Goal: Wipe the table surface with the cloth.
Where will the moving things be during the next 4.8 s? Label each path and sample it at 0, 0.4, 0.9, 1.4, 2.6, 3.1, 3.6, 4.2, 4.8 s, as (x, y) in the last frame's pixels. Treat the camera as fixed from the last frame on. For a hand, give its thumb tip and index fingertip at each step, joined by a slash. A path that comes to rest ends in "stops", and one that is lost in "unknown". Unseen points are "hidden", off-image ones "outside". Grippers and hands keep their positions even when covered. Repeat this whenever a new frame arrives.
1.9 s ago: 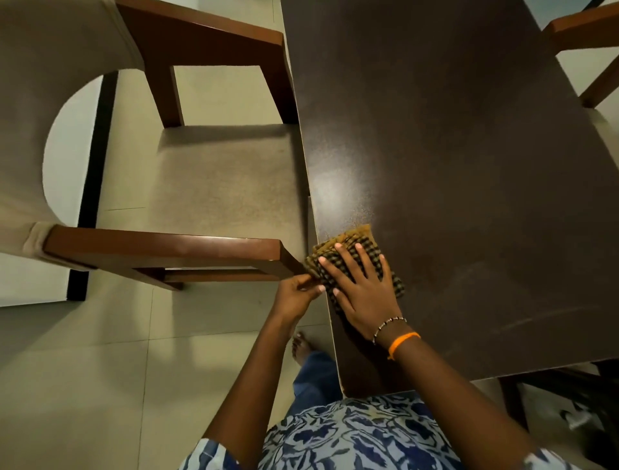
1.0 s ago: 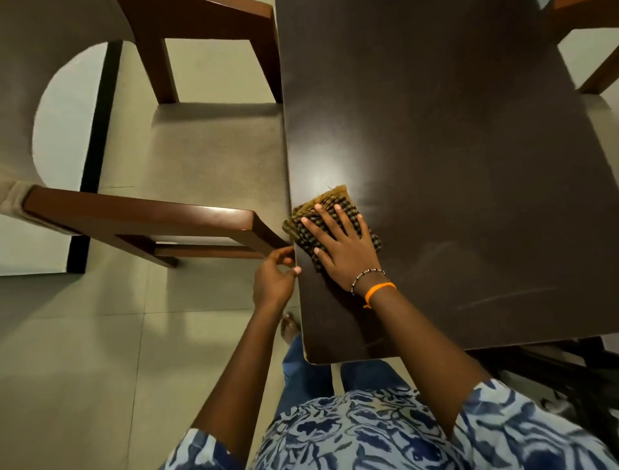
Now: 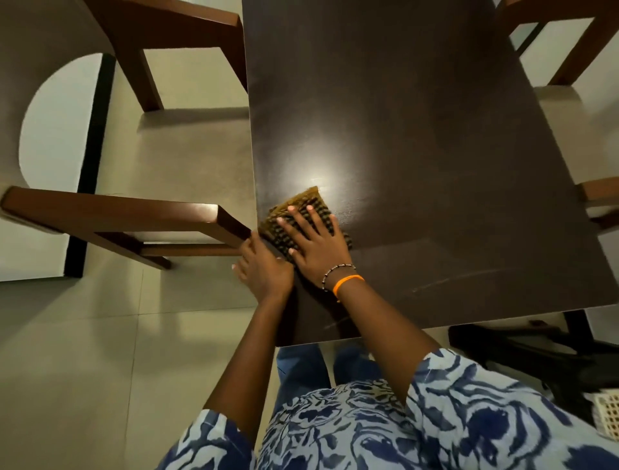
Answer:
brown and black checkered cloth: (304, 226) (473, 205) (411, 212) (511, 208) (543, 156) (542, 176) (555, 227) (507, 233) (490, 249)
left hand: (279, 256)/(254, 230) (372, 252)/(341, 206) (374, 262)/(350, 209) (421, 254)/(403, 197) (478, 240)/(462, 186) (477, 242)/(464, 190) (479, 252)/(454, 199) (463, 299)/(434, 230) (459, 300)/(430, 233)
right hand: (292, 249)/(282, 218) (455, 220)/(462, 187) (388, 232)/(392, 197) (493, 227)/(499, 194) (520, 164)/(525, 136) (519, 193)/(520, 161) (528, 234)/(537, 202) (488, 245)/(488, 211) (464, 261)/(474, 226)

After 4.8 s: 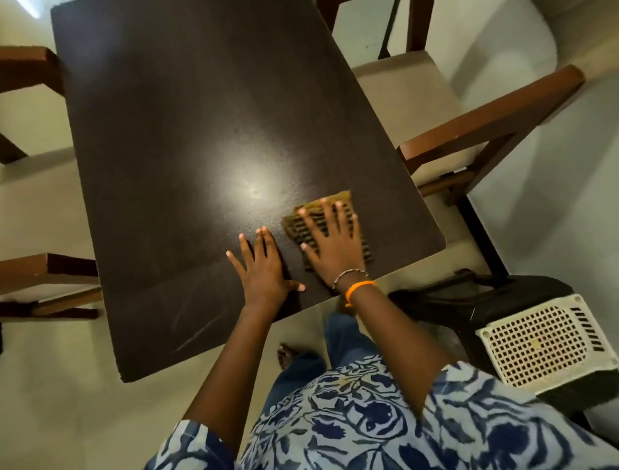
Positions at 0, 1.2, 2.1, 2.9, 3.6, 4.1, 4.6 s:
brown and black checkered cloth: (325, 228) (348, 259) (257, 288) (295, 247) (139, 253) (118, 236) (139, 311)
left hand: (305, 283)/(263, 227) (305, 312)/(269, 243) (234, 344)/(178, 290) (173, 360)/(106, 324) (119, 334)/(102, 322) (109, 355)/(108, 328) (116, 367)/(126, 347)
right hand: (305, 244)/(305, 209) (336, 281)/(326, 249) (232, 313)/(231, 272) (275, 258)/(276, 224) (135, 281)/(108, 258) (109, 262)/(84, 236) (138, 338)/(108, 316)

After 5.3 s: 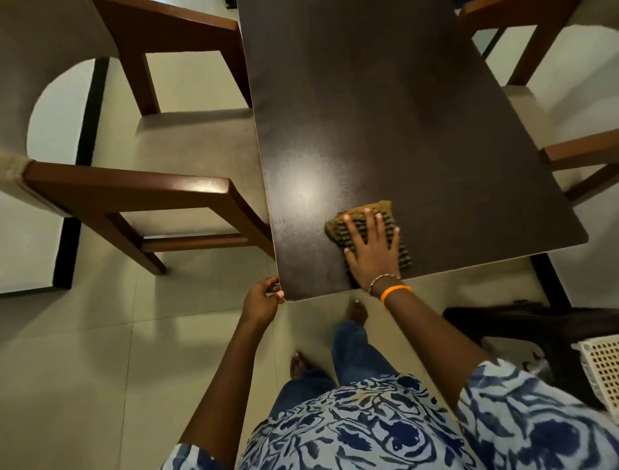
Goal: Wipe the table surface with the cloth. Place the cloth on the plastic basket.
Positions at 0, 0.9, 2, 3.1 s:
brown and black checkered cloth: (368, 235) (406, 255) (607, 244) outside
left hand: (280, 295)/(282, 278) (375, 274)/(371, 239) (555, 254)/(560, 239) outside
right hand: (346, 247)/(349, 214) (388, 280)/(374, 249) outside/(600, 222) outside

